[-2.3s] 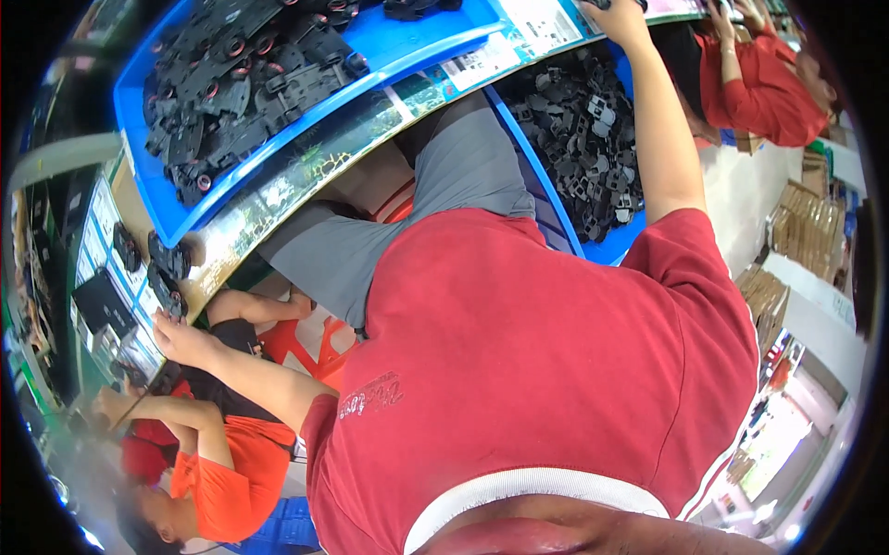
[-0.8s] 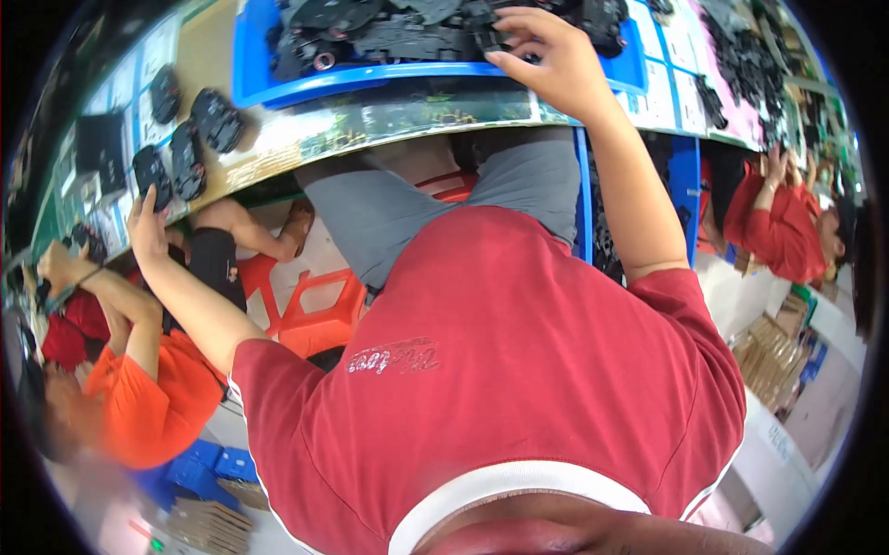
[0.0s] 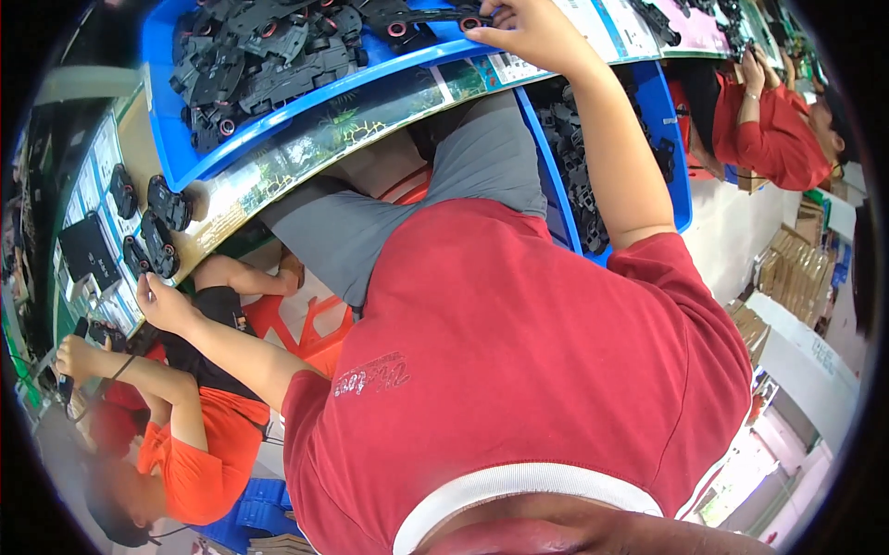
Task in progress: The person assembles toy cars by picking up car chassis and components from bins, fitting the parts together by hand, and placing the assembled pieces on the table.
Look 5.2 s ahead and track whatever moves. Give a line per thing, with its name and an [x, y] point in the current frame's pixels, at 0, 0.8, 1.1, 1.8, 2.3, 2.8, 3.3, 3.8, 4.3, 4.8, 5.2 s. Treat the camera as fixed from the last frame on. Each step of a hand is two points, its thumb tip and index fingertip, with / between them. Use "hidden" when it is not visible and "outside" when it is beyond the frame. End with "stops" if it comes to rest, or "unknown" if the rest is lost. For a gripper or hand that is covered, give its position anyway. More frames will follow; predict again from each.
black toy car chassis: [438, 19] [465, 7] [619, 38] hidden hidden hidden hidden hidden hidden hidden hidden
black toy car chassis: [656, 21] [656, 21] hidden hidden hidden [671, 39] [654, 36] [484, 63] [149, 207] [127, 163] [117, 180]
left hand: [150, 272]/[145, 274] [161, 261]/[156, 259] [165, 245]/[161, 243] [171, 222]/[168, 221] [175, 217]/[173, 215] [186, 213]/[182, 210] [195, 210]/[192, 207] [414, 148]/[411, 123] [157, 199]/[154, 185] [135, 148]/[140, 162] [133, 176]/[130, 193]
right hand: [481, 32]/[493, 12] outside [622, 23]/[622, 22] [664, 29]/[676, 15] [667, 31]/[677, 18] [659, 35]/[673, 18] [647, 36]/[664, 29] [512, 108]/[523, 64] [411, 143]/[397, 108] [457, 67]/[456, 38] outside

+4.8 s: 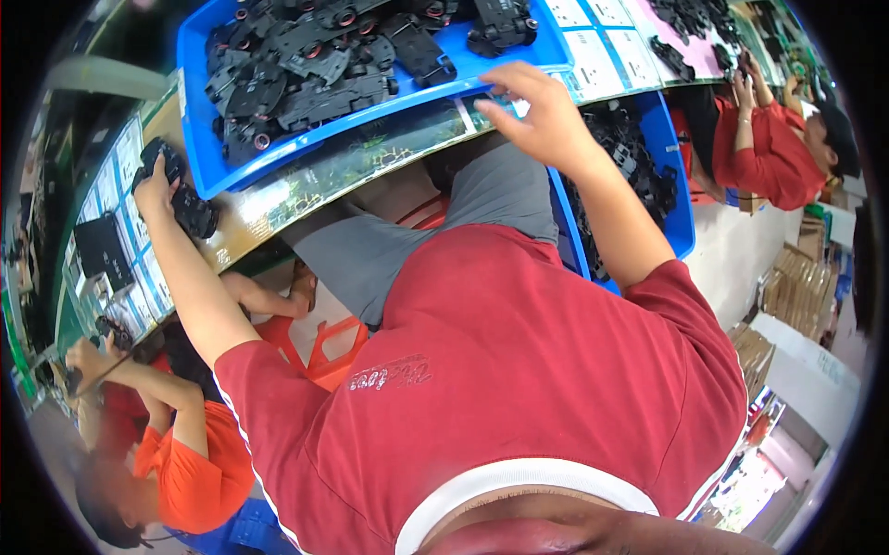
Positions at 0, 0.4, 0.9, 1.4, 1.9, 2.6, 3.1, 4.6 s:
black toy car chassis: [503, 21] [490, 28] [618, 42] [656, 71] hidden hidden hidden hidden
black toy car chassis: [672, 58] [672, 58] [672, 58] hidden hidden [676, 61] [461, 146] [157, 251]
left hand: [161, 152]/[165, 167] [161, 180]/[155, 196] [274, 221]/[274, 220] [282, 191]/[282, 190] [280, 188]/[279, 187] [286, 187]/[285, 186] [472, 180]/[467, 151] [255, 266]/[254, 267]
right hand: [487, 105]/[487, 78] [496, 28]/outside [599, 46]/[622, 34] [637, 71]/[645, 57] [689, 80]/[692, 56] [670, 70]/[683, 57] [495, 175]/[495, 123] [482, 143]/[482, 125]

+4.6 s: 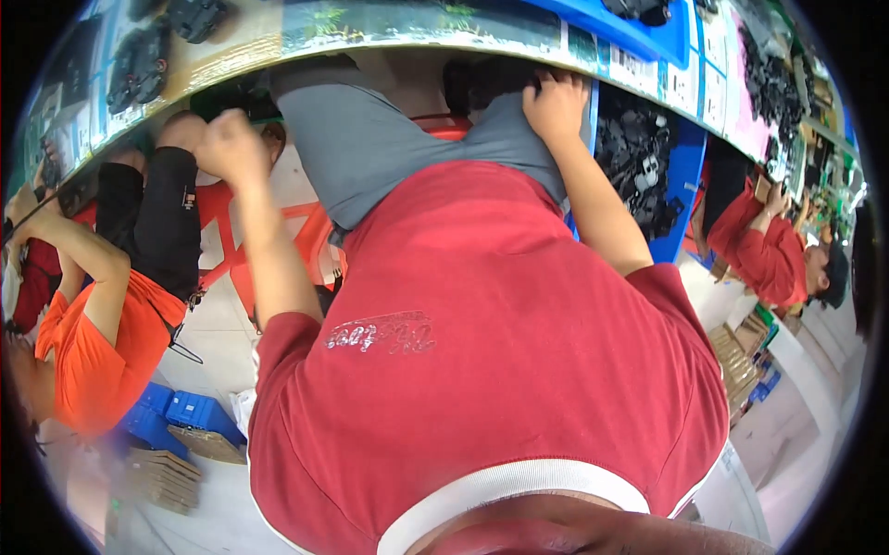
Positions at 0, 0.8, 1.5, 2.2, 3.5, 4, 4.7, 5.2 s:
left hand: [226, 119]/[223, 122] [297, 104]/[293, 113] [313, 91]/[307, 98] [317, 83]/[309, 85] unknown
right hand: [532, 82]/[539, 67] [511, 77]/[514, 68] [525, 65]/[528, 56] [525, 76]/[528, 68] [502, 47]/[508, 29] [505, 54]/[505, 32] [488, 48]/[485, 23] [500, 64]/[497, 41]

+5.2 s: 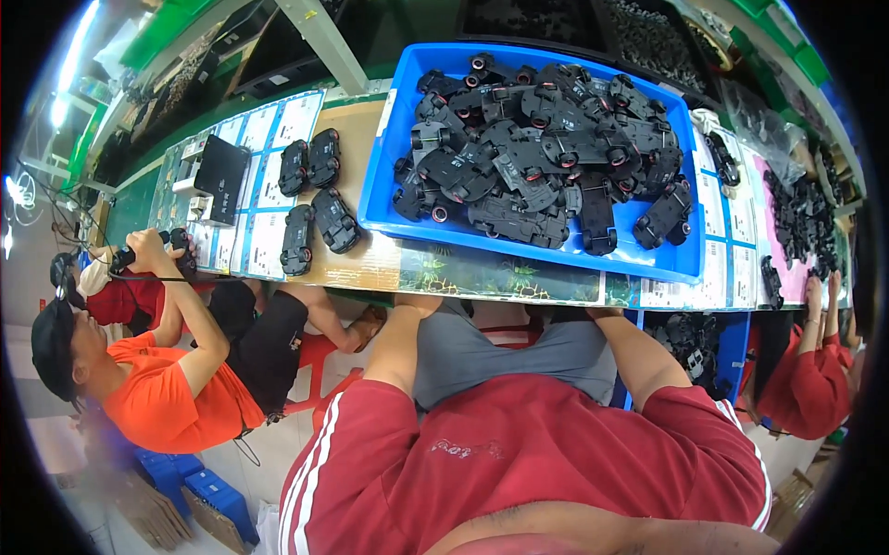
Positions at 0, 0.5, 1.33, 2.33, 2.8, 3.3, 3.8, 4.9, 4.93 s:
black toy car chassis: [664, 215] [664, 215] [664, 215] [763, 270] [724, 262] [723, 261] [723, 262] hidden hidden
black toy car chassis: [771, 282] [771, 282] [771, 282] [771, 282] hidden hidden hidden [758, 298] [752, 300]
left hand: [443, 281]/[437, 271] [440, 294]/[429, 281] [439, 285]/[427, 265] [423, 278]/[414, 267] [425, 271]/[414, 256] [420, 275]/[411, 267] [416, 271]/[406, 262] [465, 290]/[460, 279] [480, 297]/[476, 287]

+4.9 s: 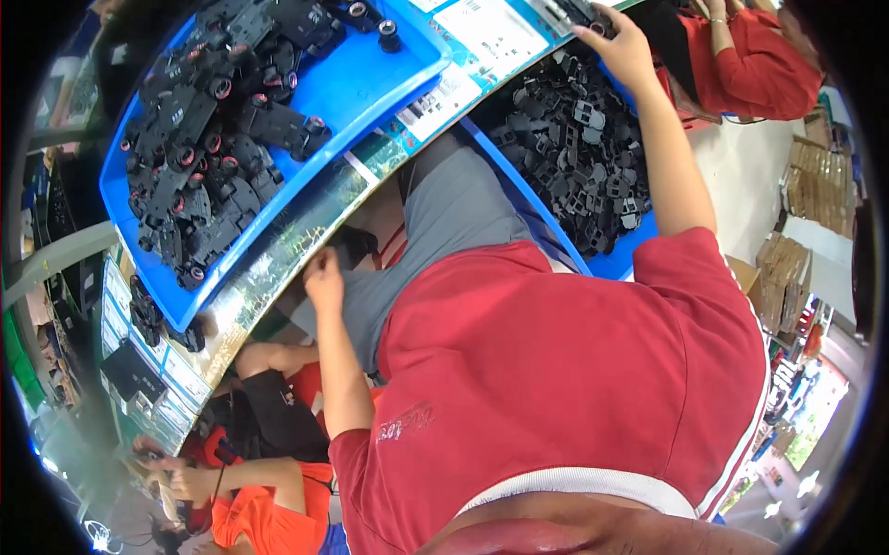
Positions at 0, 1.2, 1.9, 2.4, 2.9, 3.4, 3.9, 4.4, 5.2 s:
black toy car chassis: [583, 15] [267, 362] [182, 351] stops
black toy car chassis: hidden hidden hidden hidden hidden [304, 36] [303, 28] outside [476, 9]
left hand: [334, 250]/[327, 245] [275, 351]/[261, 329] [190, 356]/[194, 350] [307, 307]/[306, 310] [292, 274]/[287, 279] [288, 274]/[281, 278] [286, 279]/[282, 284] [289, 286]/[285, 289] [349, 239]/[333, 241]
right hand: [581, 31]/[595, 2] [416, 197]/[411, 185] [411, 188]/[411, 179] [410, 186]/[409, 179] [348, 98]/[347, 87] [308, 36]/outside [308, 24]/outside outside [487, 37]/[501, 0]

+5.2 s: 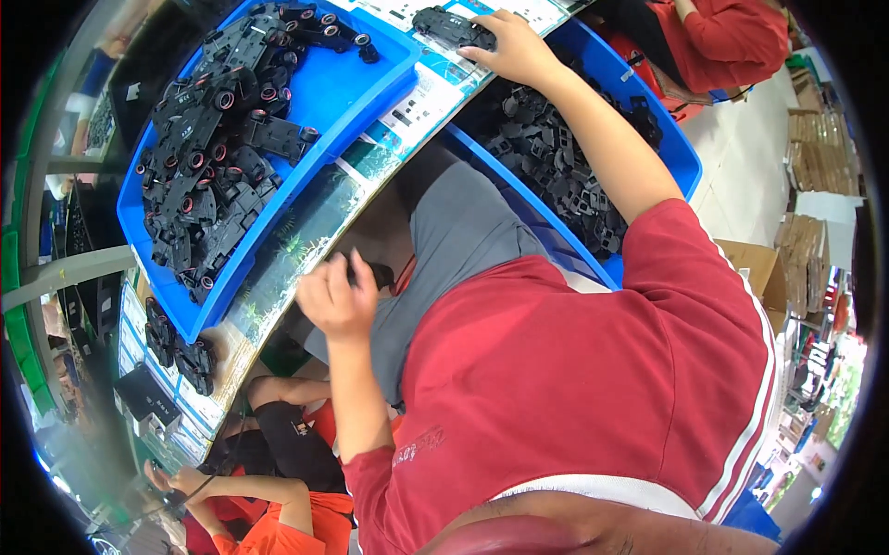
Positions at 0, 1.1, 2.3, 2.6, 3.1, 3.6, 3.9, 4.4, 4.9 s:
black toy car chassis: hidden hidden [347, 265] [255, 372] [200, 373] stops
black toy car chassis: hidden hidden hidden hidden hidden hidden hidden [309, 81] outside
left hand: [357, 253]/[340, 253] [316, 151]/[297, 152] [378, 258]/[375, 235] [281, 352]/[260, 346] [209, 382]/[209, 380] [319, 321]/[317, 320] [318, 311]/[317, 311] stops
right hand: [467, 52]/[475, 16] outside [418, 268]/[387, 229] [420, 206]/[413, 191] [417, 198]/[416, 187] [408, 195]/[406, 187] [301, 87]/[300, 62] [315, 73]/[313, 56] outside

